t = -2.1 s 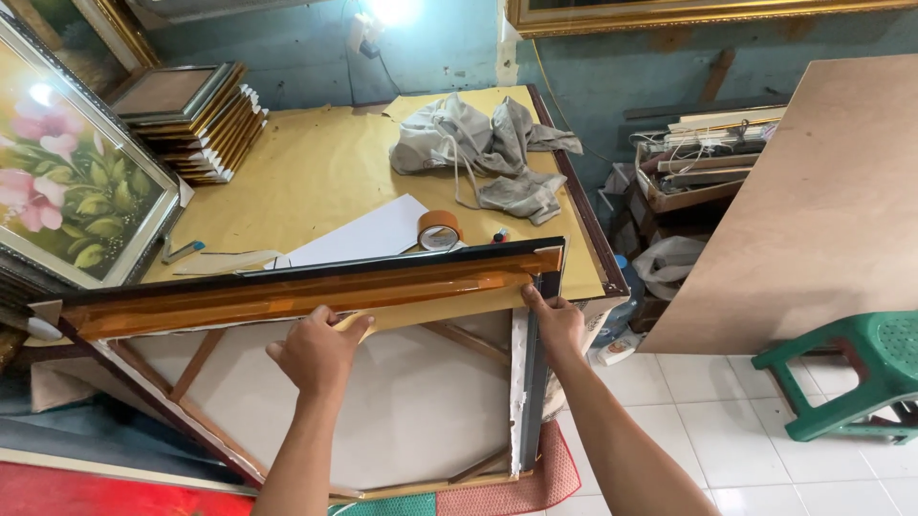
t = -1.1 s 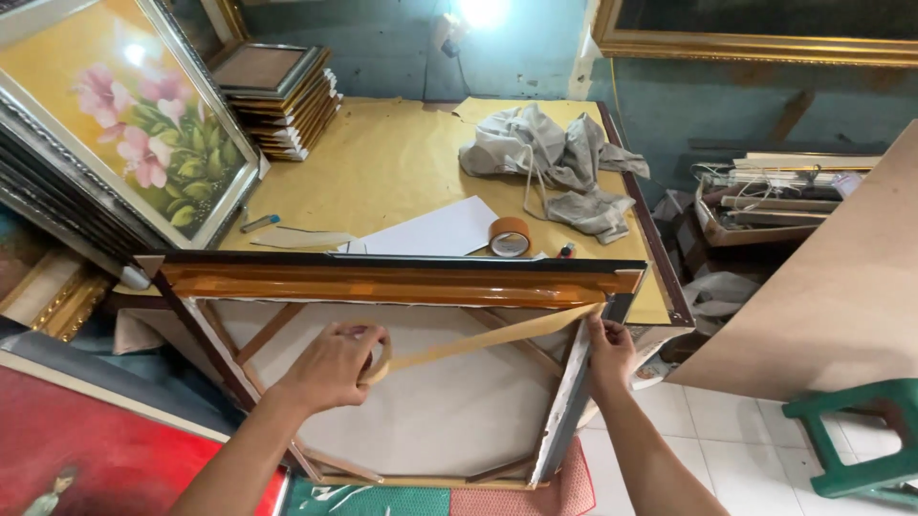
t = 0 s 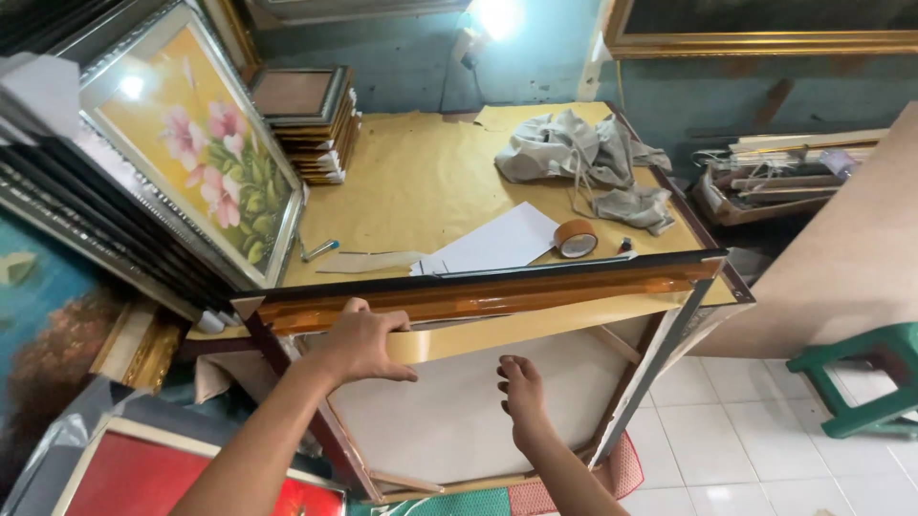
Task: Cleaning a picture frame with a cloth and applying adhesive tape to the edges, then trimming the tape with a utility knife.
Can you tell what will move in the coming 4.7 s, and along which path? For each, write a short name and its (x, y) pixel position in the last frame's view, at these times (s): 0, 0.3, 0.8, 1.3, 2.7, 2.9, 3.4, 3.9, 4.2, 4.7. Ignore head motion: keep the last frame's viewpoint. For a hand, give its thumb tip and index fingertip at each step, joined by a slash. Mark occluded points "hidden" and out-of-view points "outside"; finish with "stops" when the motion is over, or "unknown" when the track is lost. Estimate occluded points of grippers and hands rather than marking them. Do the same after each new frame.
tan adhesive tape roll: (397, 347) (267, 367) (217, 346) (224, 344) (204, 351) (198, 354) (200, 372) (194, 394) (207, 365) (208, 355)
left hand: (417, 383)/(406, 335) (297, 391)/(274, 358) (255, 350)/(220, 341) (258, 336)/(228, 312) (227, 356)/(217, 316) (223, 358)/(211, 317) (221, 374)/(209, 325) (227, 396)/(213, 354) (235, 364)/(206, 318) (239, 345)/(226, 320)
right hand: (506, 360)/(500, 363) (408, 380)/(401, 382) (295, 386)/(296, 394) (280, 389)/(280, 394) (245, 340)/(264, 322) (215, 333)/(258, 321) (279, 305)/(311, 324) (407, 285)/(425, 302) (399, 288)/(422, 305) (395, 294)/(413, 315)

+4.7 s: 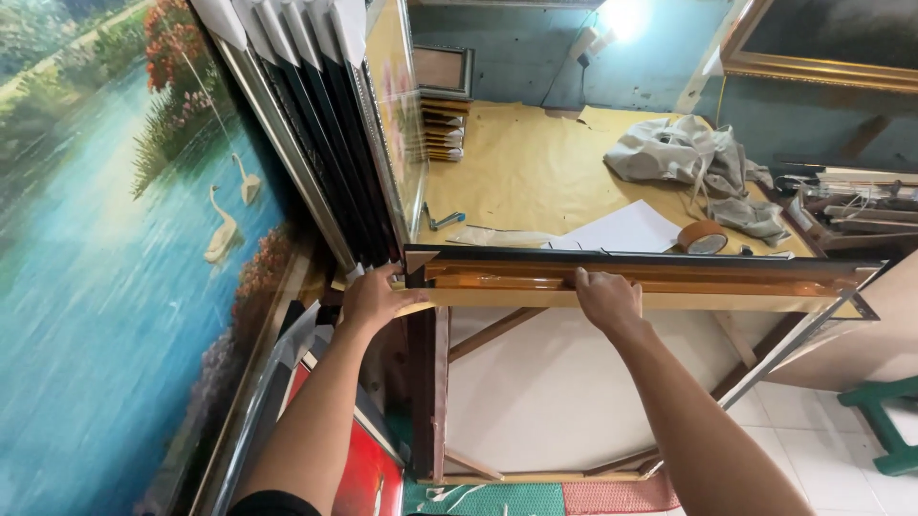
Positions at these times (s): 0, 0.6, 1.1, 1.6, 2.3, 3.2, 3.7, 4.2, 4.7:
tan adhesive tape roll: (394, 304) (395, 305) (393, 302) (398, 298) (398, 296) hidden hidden hidden (400, 283)
red utility knife: (746, 251) (746, 251) (746, 251) (746, 251) (746, 251) (746, 251) (740, 256) (759, 162) (499, 250)
left hand: (433, 297)/(404, 274) (428, 301)/(406, 273) (431, 298)/(398, 269) (426, 296)/(402, 270) (424, 294)/(402, 273) (371, 304)/(381, 278) unknown
right hand: (578, 267)/(578, 291) (579, 266)/(579, 287) (579, 266)/(582, 286) (583, 267)/(583, 288) (461, 290)/(472, 285) (842, 230)/(844, 235) (732, 244)/(747, 244) (732, 163)/(728, 173) (485, 262)/(488, 281)

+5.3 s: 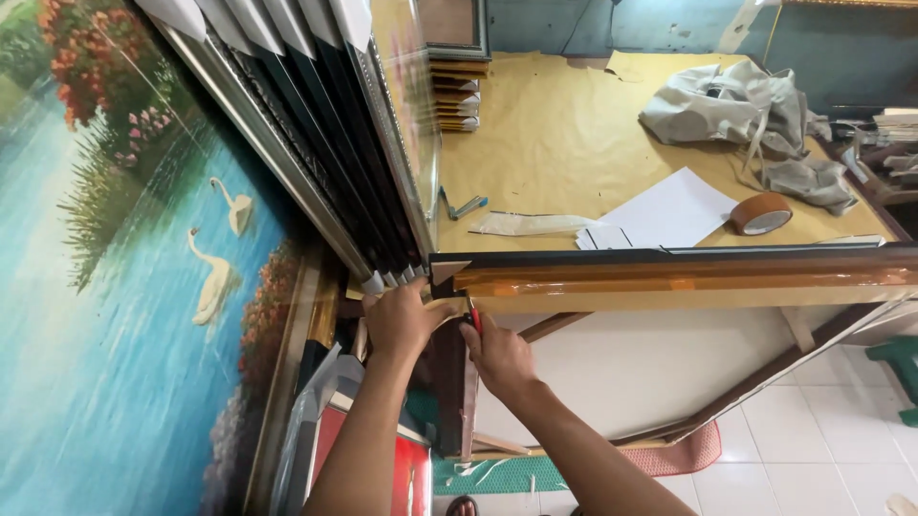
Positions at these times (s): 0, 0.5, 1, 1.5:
tan adhesive tape roll: (426, 312) (427, 313) (422, 315) (512, 357)
red utility knife: (475, 318) (475, 321) (477, 360) (601, 356)
left hand: (459, 307)/(426, 283) (452, 308)/(425, 282) (440, 314)/(416, 284) (528, 344)/(502, 316)
right hand: (461, 328)/(479, 337) (460, 327)/(477, 340) (466, 362)/(483, 377) (579, 338)/(571, 347)

